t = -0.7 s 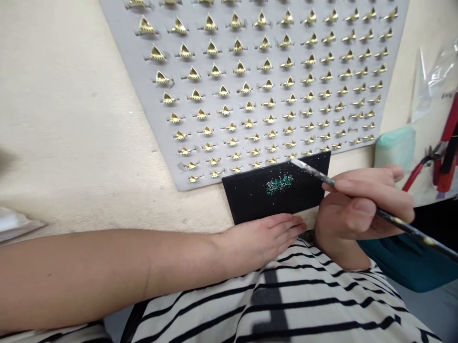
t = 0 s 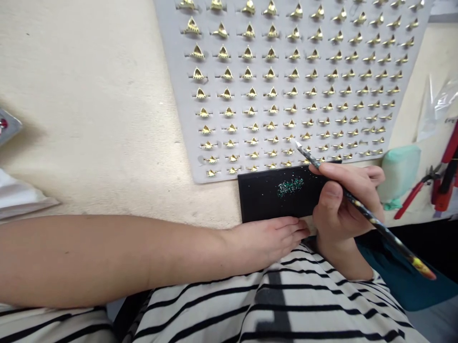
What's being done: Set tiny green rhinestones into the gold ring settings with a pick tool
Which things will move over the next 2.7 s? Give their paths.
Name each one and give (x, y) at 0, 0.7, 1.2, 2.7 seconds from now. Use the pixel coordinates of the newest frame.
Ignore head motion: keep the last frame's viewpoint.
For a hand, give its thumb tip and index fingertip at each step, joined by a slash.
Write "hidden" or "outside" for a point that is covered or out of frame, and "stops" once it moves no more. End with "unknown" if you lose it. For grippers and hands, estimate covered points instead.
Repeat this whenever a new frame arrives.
patterned pick tool with white tip: (365, 212) (361, 211) (347, 196) (363, 198)
right hand: (329, 183)/(325, 169) (327, 183)/(323, 169) (321, 178)/(323, 161) (336, 178)/(341, 157)

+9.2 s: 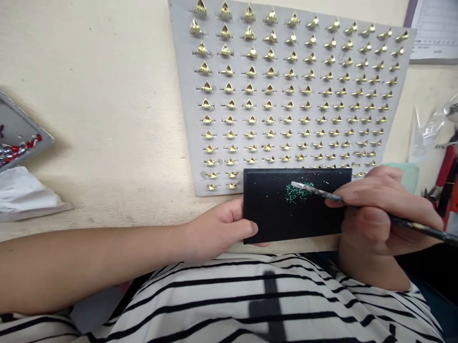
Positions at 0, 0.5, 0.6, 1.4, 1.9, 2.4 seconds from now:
left hand: (265, 234)/(280, 224) (265, 234)/(278, 223) (264, 234)/(276, 227) (262, 233)/(272, 225) (263, 233)/(268, 227) (261, 230)/(268, 229)

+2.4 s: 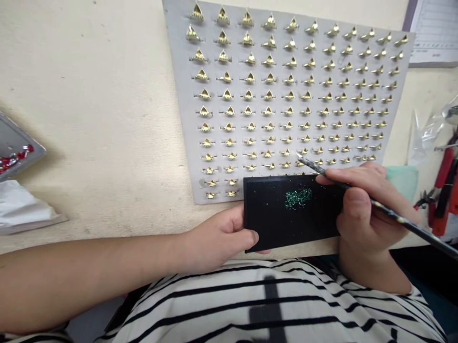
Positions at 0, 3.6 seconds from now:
patterned pick tool with white tip: (378, 205) (366, 203)
left hand: (262, 238)/(268, 236) (262, 238)/(282, 220)
right hand: (350, 187)/(333, 171) (353, 194)/(343, 181)

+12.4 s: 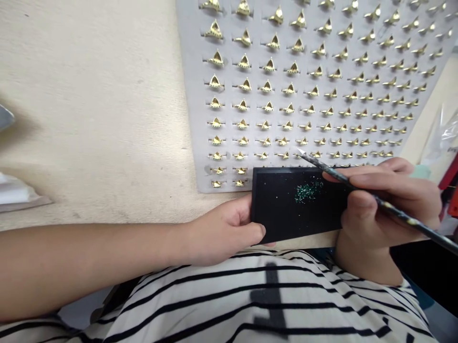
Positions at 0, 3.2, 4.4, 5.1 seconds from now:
patterned pick tool with white tip: hidden (406, 202) (397, 186) (396, 195)
left hand: (271, 238)/(283, 226) (268, 231)/(278, 229) (269, 230)/(284, 224) (270, 229)/(288, 213)

